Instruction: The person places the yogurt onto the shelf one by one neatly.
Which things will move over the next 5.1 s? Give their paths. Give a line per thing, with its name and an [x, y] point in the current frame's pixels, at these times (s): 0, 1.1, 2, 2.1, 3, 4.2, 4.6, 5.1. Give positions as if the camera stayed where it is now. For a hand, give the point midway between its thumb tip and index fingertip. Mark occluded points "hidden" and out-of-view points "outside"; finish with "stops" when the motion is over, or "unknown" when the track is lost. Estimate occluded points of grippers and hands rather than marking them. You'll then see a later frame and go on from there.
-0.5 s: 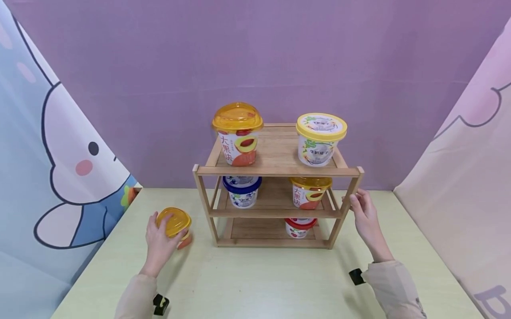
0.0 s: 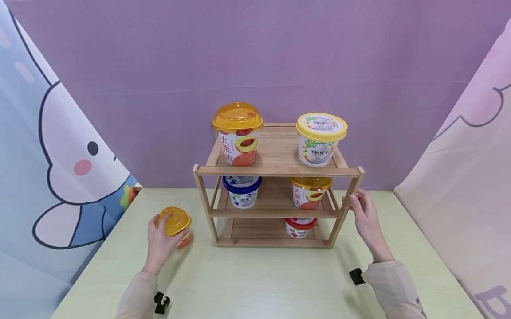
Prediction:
peach yogurt cup with orange lid: [175, 227] [176, 226] [179, 230] [180, 231] [208, 240] [238, 241] [242, 236] [246, 232]
left hand: [177, 223] [179, 224] [182, 229] [184, 230] [214, 245] [243, 243] [246, 237] [248, 229]

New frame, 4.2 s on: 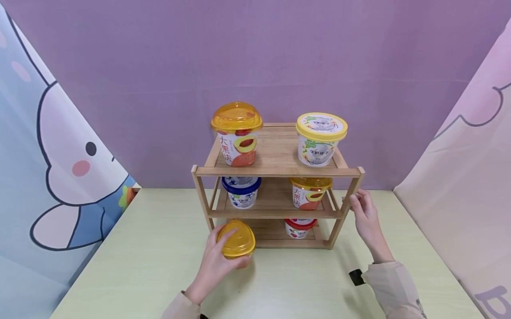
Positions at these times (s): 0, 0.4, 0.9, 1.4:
peach yogurt cup with orange lid: [237, 242] [242, 238] [245, 234] [247, 231]
left hand: [242, 244] [246, 238] [247, 230] [248, 225]

